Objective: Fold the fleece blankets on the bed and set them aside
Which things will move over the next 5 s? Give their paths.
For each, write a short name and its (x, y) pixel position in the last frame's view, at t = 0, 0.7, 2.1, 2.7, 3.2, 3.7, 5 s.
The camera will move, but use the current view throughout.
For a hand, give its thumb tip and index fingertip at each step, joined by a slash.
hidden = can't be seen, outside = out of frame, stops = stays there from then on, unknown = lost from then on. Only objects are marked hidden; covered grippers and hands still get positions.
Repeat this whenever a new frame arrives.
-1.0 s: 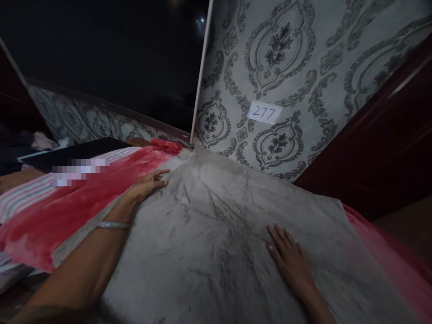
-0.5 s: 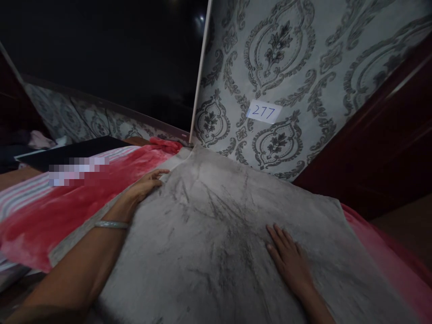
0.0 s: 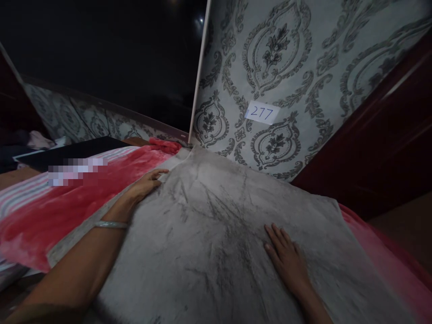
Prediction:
gray fleece blanket: (223, 236) (223, 236) (223, 236) (223, 236) (221, 234) (225, 223) (231, 219)
left hand: (162, 185)/(169, 172) (162, 182)/(168, 177) (166, 183)/(169, 171) (164, 182)/(169, 171) (164, 179)/(166, 171) (185, 159)/(180, 162) (191, 148)/(184, 150)
right hand: (267, 243)/(266, 228) (267, 243)/(265, 228) (267, 243)/(265, 228) (266, 243)/(264, 227) (264, 243)/(264, 226) (264, 242)/(263, 226) (288, 206)/(291, 198)

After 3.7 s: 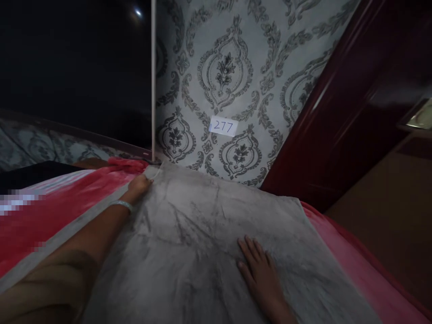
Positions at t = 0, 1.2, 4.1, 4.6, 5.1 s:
gray fleece blanket: (199, 248) (207, 241) (202, 286) (204, 269) (205, 275)
left hand: (152, 181)/(146, 185) (158, 167)/(152, 170) outside/(120, 287) unknown
right hand: (240, 262)/(238, 242) (261, 214)/(262, 206) outside outside (222, 256)/(223, 234)

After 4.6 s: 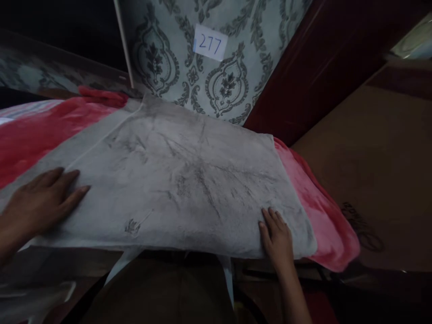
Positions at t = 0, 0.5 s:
right hand: (261, 221)/(261, 208) (201, 164)/(203, 153)

